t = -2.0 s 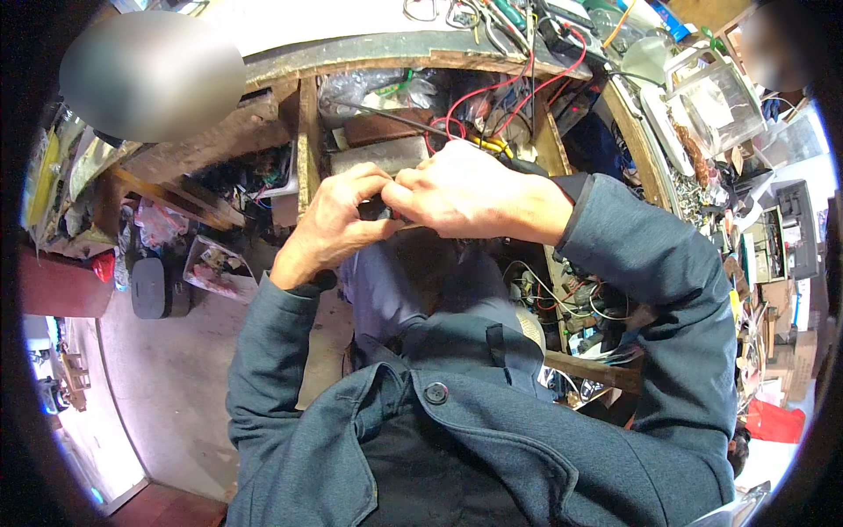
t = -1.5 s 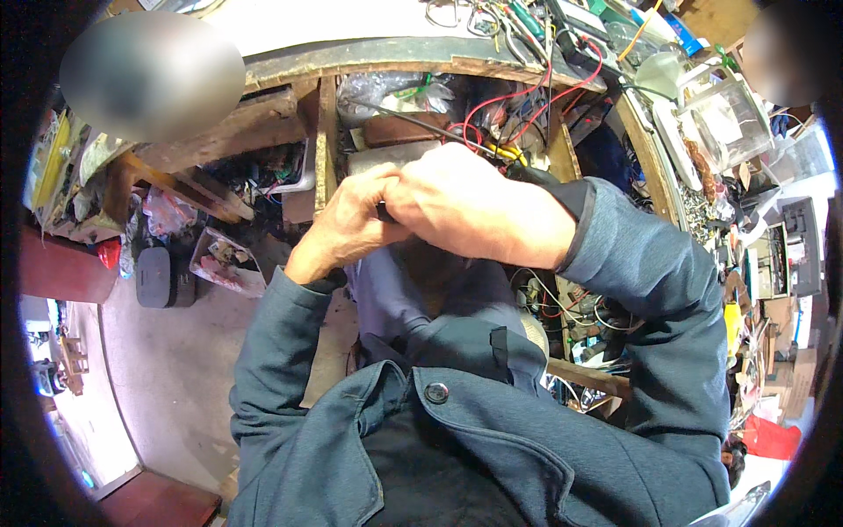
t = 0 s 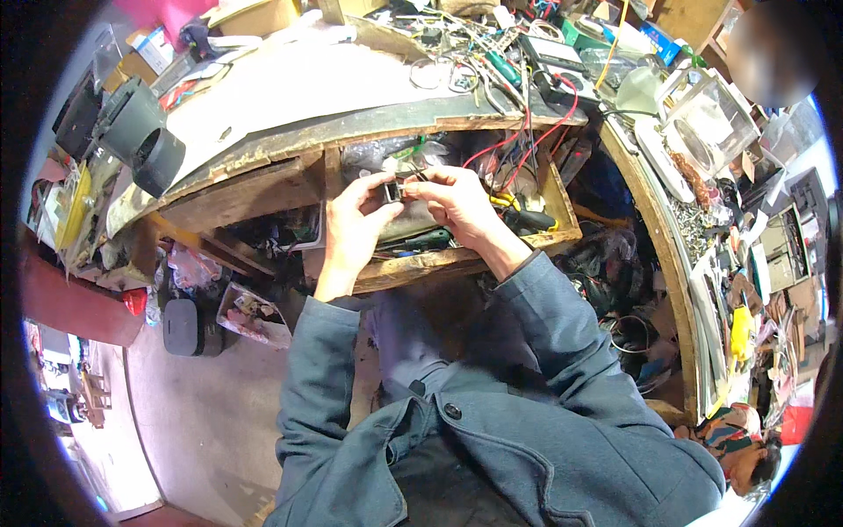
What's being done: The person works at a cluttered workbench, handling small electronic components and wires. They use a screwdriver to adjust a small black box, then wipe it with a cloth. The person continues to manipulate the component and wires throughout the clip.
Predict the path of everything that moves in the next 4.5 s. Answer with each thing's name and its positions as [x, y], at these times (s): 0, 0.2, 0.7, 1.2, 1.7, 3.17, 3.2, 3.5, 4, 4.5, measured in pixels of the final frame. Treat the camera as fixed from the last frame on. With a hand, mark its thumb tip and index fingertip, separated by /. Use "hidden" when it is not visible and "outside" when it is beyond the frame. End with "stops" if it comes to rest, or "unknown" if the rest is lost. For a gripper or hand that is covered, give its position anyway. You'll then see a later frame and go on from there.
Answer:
small red switch button: [404, 191] [409, 191] [409, 193] [407, 188] hidden [401, 103] stops
metal tweezers: hidden hidden hidden hidden hidden [438, 163] [436, 165] [425, 186] [422, 202] [419, 206]
right hand: [414, 188]/[410, 186] [419, 185]/[415, 183] [419, 186]/[412, 185] [418, 181]/[412, 184] [407, 100]/[404, 94] [426, 172]/[417, 161] [424, 176]/[416, 164] [408, 194]/[407, 183] [403, 205]/[401, 191] [401, 208]/[398, 195]

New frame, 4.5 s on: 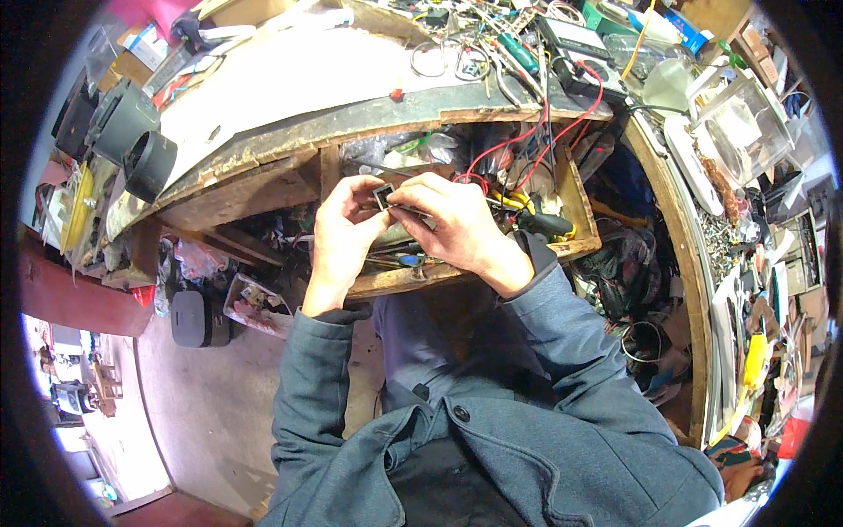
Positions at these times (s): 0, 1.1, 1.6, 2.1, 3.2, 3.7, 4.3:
metal tweezers: [419, 211] [424, 193] [427, 189] [419, 202] [433, 183] [446, 170] [448, 167]
right hand: [399, 214]/[395, 199] [401, 199]/[401, 191] [405, 197]/[406, 189] [400, 208]/[401, 194] [410, 196]/[411, 192] [427, 174]/[429, 171] [433, 170]/[435, 169]

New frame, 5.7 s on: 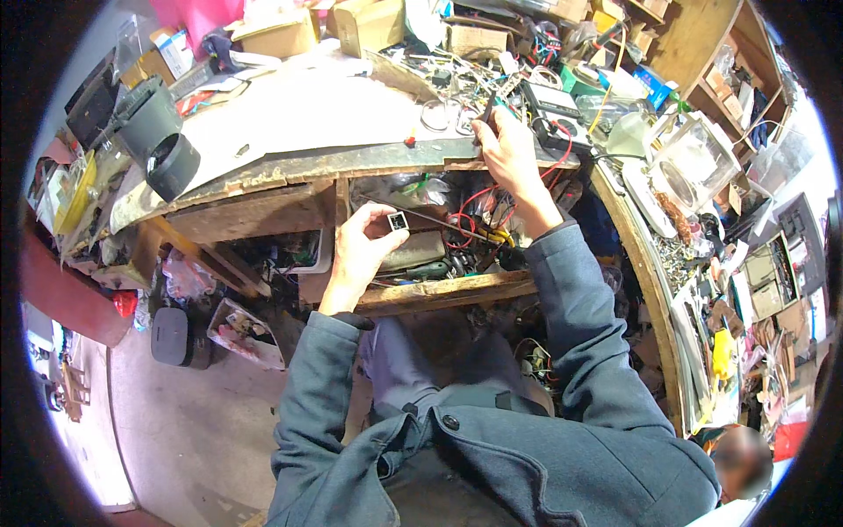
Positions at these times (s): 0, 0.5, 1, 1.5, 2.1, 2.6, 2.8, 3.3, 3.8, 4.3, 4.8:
small black square switch housing: [396, 221] [385, 215] [372, 219] [357, 224] [355, 221] [369, 217] [380, 214] [375, 261] [374, 269] [398, 272] [398, 278]
thin metal needle file: hidden hidden hidden hidden hidden hidden hidden [435, 248] [447, 241] [455, 260] [444, 292]
left hand: [404, 234]/[396, 215] [394, 228]/[386, 208] [380, 229]/[366, 209] [368, 233]/[346, 211] [364, 228]/[342, 208] [379, 229]/[361, 207] [389, 227]/[375, 204] [382, 281]/[375, 247] [384, 286]/[378, 257] [398, 287]/[399, 264] [394, 293]/[395, 269]
right hand: [477, 124]/[482, 123] [476, 123]/[489, 117] [443, 265]/[442, 261] [467, 276]/[464, 274] [458, 287]/[457, 289] [450, 293]/[450, 290] [451, 278]/[453, 275] [441, 232]/[437, 233] [446, 231]/[445, 224] [438, 263]/[437, 256] [430, 292]/[428, 283]

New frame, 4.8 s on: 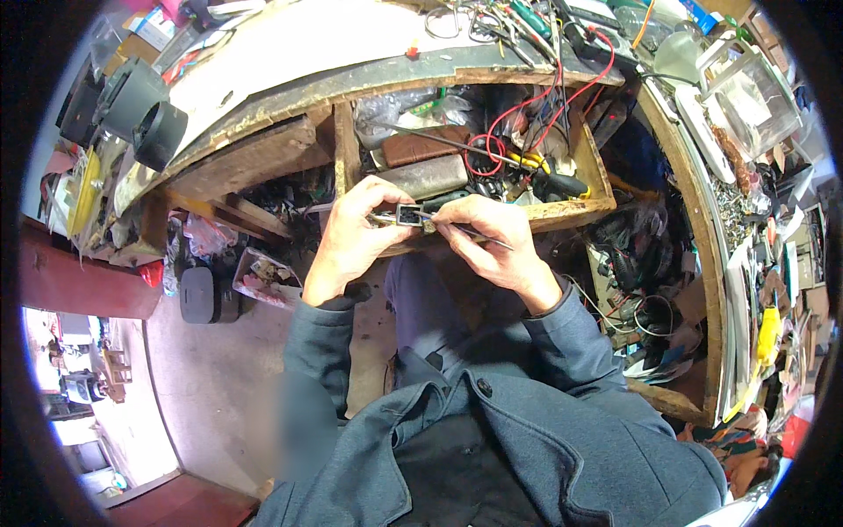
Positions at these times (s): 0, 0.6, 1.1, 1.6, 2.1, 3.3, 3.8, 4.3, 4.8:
small black square switch housing: [410, 215] [412, 221] [410, 219] [411, 219] [410, 216] [369, 279] [350, 257] stops
thin metal needle file: [464, 231] [462, 247] [464, 244] [462, 238] [491, 204] [421, 305] [403, 279] [394, 282] [390, 280]
left hand: [406, 232]/[406, 205] [404, 233]/[404, 207] [405, 233]/[406, 208] [407, 234]/[410, 208] [407, 233]/[407, 207] [373, 293]/[359, 263] [357, 268]/[340, 236] [354, 270]/[340, 243] [354, 270]/[338, 244]
right hand: [447, 231]/[443, 220] [441, 242]/[444, 232] [440, 239]/[440, 228] [441, 236]/[438, 224] [464, 202]/[472, 202] [395, 300]/[393, 289] [380, 276]/[379, 264] stops

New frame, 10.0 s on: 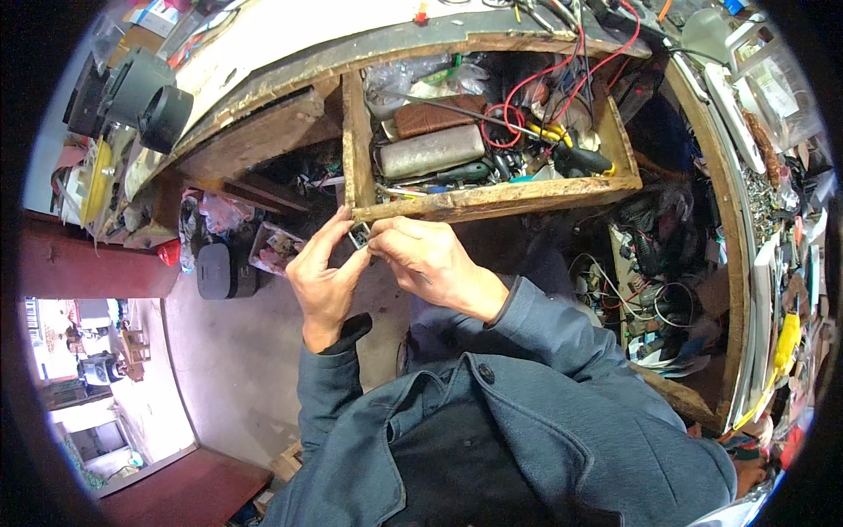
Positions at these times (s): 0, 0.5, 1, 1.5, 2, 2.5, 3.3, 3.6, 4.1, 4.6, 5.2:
small black square switch housing: [360, 235] [359, 234] [359, 233] [359, 233] [358, 226] [367, 176] [353, 35] [356, 35] [360, 35] stops
thin metal needle file: hidden hidden hidden hidden [470, 178] [506, 145] [491, 144] [491, 146] [497, 143] [503, 136] [502, 195]
left hand: [361, 244]/[347, 217] [364, 246]/[348, 218] [363, 245]/[347, 217] [364, 244]/[348, 216] [369, 235]/[349, 207] [385, 191]/[355, 156] [375, 45]/[351, 23] [390, 28]/[380, 11] [447, 26]/[445, 20] [449, 68]/[447, 71] [416, 213]/[425, 215]
right hand: [392, 254]/[381, 246] [390, 253]/[380, 246] [388, 255]/[381, 247] [387, 251]/[387, 246] [461, 173]/[467, 166] [507, 145]/[512, 136] [496, 156]/[500, 149] [496, 155]/[500, 147] [496, 154]/[501, 148] [508, 139]/[505, 137] [496, 200]/[484, 184]

